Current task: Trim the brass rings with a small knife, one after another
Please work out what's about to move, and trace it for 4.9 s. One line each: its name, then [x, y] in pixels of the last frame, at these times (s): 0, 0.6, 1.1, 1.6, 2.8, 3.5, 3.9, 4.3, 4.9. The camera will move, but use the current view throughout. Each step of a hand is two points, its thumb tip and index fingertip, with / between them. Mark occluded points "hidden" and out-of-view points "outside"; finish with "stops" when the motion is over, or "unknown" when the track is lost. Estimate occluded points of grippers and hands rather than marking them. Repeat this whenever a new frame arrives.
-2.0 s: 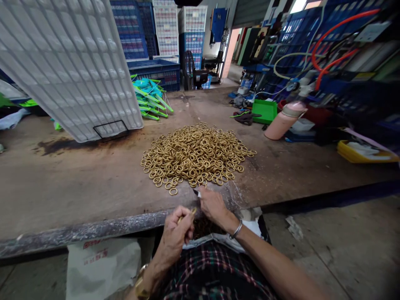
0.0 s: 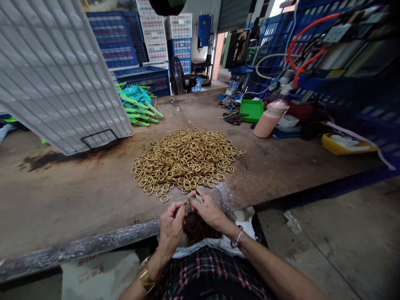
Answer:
small knife: [199, 197] [193, 199] [189, 207] [186, 203] [181, 200] [182, 198] [184, 198] [179, 208] [177, 206]
brass ring: [187, 202] [185, 205] [184, 206] [181, 210] hidden hidden hidden hidden hidden
brass ring: [164, 198] [164, 198] [164, 198] [164, 198] [172, 204] [173, 205] [174, 206] [172, 207] [167, 213]
left hand: [186, 204]/[188, 209] [186, 205]/[187, 210] [184, 204]/[183, 209] [181, 209]/[181, 216] [168, 202]/[170, 206] [172, 204]/[173, 211] [171, 206]/[173, 213] [170, 205]/[170, 213] [169, 213]/[169, 223]
right hand: [190, 198]/[189, 202] [186, 200]/[188, 207] [193, 211]/[187, 212] [193, 207]/[188, 204] [175, 200]/[175, 201] [176, 199]/[178, 205] [177, 198]/[178, 206] [182, 212]/[177, 213] [182, 210]/[178, 211]

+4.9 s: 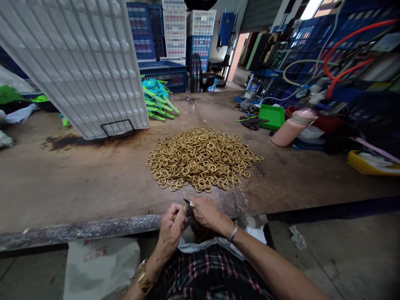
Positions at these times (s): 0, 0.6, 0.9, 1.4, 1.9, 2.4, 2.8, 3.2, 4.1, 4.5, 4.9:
small knife: [189, 203] [173, 190] [179, 190] [194, 198] [197, 197] [195, 205] [193, 208] [185, 193] [191, 193] [196, 196] [203, 194]
brass ring: [185, 208] [162, 207] hidden hidden hidden hidden hidden hidden hidden hidden hidden
brass ring: hidden hidden [175, 193] [183, 199] [189, 203] [190, 203] [189, 206] [182, 209] hidden hidden hidden
brass ring: hidden hidden hidden hidden hidden hidden hidden hidden [184, 198] [188, 202] [193, 202]
left hand: [188, 208]/[185, 218] [163, 204]/[163, 201] [165, 200]/[164, 201] [182, 197]/[182, 202] [190, 202]/[189, 209] [189, 203]/[187, 210] [187, 206]/[186, 213] [181, 207]/[183, 215] [176, 199]/[176, 201] [189, 202]/[188, 209] [194, 202]/[194, 209]
right hand: [195, 207]/[190, 207] [177, 193]/[175, 186] [180, 193]/[176, 189] [186, 198]/[186, 200] [190, 197]/[191, 202] [196, 207]/[192, 208] [196, 211]/[190, 210] [190, 196]/[185, 191] [188, 195]/[185, 194] [189, 198]/[190, 201] [193, 195]/[194, 200]

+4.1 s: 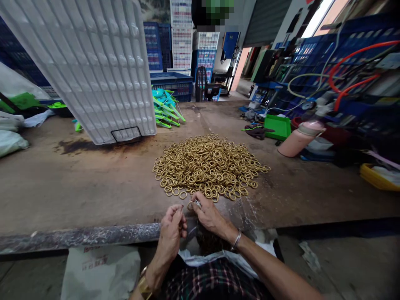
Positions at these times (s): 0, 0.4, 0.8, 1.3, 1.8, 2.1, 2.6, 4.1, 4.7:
small knife: [198, 203] [203, 206] [210, 203] [213, 209] [204, 216] [203, 216] [182, 198] [208, 209] [204, 218]
brass ring: [191, 207] [195, 211] [200, 212] [202, 211] [202, 214] [201, 215] hidden hidden hidden
brass ring: [183, 195] [183, 195] [183, 195] [183, 195] [183, 195] [183, 195] hidden [200, 214] [201, 214]
left hand: [184, 208]/[183, 209] [196, 211]/[195, 219] [202, 212]/[202, 219] [204, 213]/[202, 222] [203, 214]/[200, 223] [202, 217]/[199, 227] [179, 213]/[180, 219] [202, 214]/[200, 221] [200, 213]/[197, 221]
right hand: [194, 204]/[191, 203] [196, 208]/[197, 211] [201, 204]/[201, 210] [205, 208]/[204, 214] [208, 221]/[201, 219] [206, 220]/[200, 218] [188, 203]/[184, 195] [201, 209]/[203, 216] [207, 222]/[200, 220]

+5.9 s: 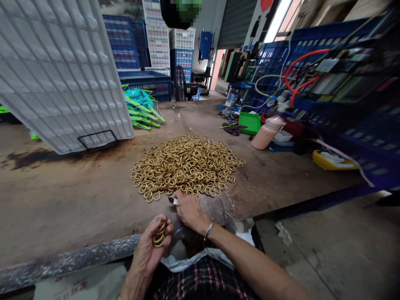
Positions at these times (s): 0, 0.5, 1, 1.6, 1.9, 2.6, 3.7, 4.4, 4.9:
small knife: [174, 201] [182, 211] [187, 207] [187, 207] [184, 216] [179, 218] [182, 211] [190, 206] [198, 201]
brass ring: hidden hidden hidden hidden hidden hidden [178, 216] [182, 209] [190, 207]
left hand: [163, 220]/[164, 219] [172, 213]/[171, 219] [178, 215]/[180, 218] [177, 215]/[177, 223] [175, 214]/[175, 222] [175, 215]/[174, 226] [159, 219]/[159, 221] [181, 209]/[181, 218] [190, 207]/[190, 211]
right hand: [180, 205]/[177, 199] [181, 213]/[176, 211] [179, 209]/[181, 220] [179, 209]/[179, 215] [184, 218]/[180, 220] [184, 219]/[180, 217] [181, 215]/[182, 210] [186, 208]/[185, 209] [193, 203]/[194, 208]

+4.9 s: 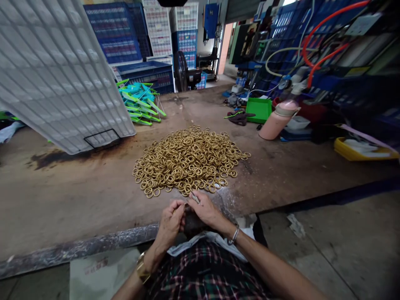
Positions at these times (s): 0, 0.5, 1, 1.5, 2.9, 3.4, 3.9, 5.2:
small knife: [195, 197] [196, 197] [189, 206] [200, 212] [227, 186] [212, 185] [208, 166] [234, 153]
brass ring: [186, 203] [186, 203] [185, 202] [187, 234] hidden hidden hidden hidden
left hand: [186, 204]/[187, 207] [185, 203]/[186, 207] [184, 203]/[184, 210] [185, 236]/[185, 244] [204, 252]/[207, 252] [155, 190]/[150, 183] [175, 179]/[165, 170] [156, 176]/[142, 171]
right hand: [190, 200]/[191, 204] [190, 196]/[190, 202] [193, 210]/[188, 206] [206, 218]/[200, 212] [227, 189]/[224, 180] [212, 186]/[207, 181] [204, 167]/[205, 160] [232, 154]/[231, 149]

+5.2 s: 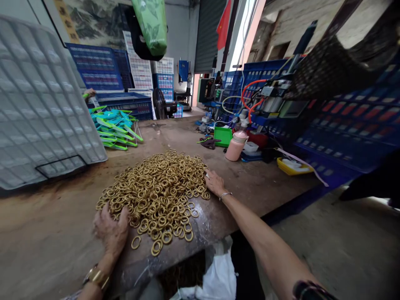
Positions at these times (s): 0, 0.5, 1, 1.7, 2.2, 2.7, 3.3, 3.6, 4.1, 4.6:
small knife: [206, 175] [188, 183] [201, 193] [192, 233] [191, 227] [194, 225] [185, 232] [188, 234] [180, 249] [197, 227]
brass ring: hidden hidden hidden hidden hidden [180, 232] [175, 240] [175, 243] [173, 247] [179, 258]
left hand: [126, 206]/[109, 202] [137, 201]/[126, 194] [124, 202]/[127, 202] [171, 265]/[173, 254] [171, 246]/[174, 239] [178, 232]/[180, 235] [175, 243]/[176, 250] [173, 244]/[174, 252] [173, 249]/[172, 258] [179, 260]/[180, 272]
right hand: [205, 176]/[204, 171] [187, 183]/[185, 175] [200, 195]/[194, 187] [189, 236]/[189, 224] [196, 229]/[189, 224] [184, 225]/[185, 232] [176, 235]/[179, 242] [180, 236]/[179, 243] [187, 255]/[177, 252] [197, 232]/[193, 228]

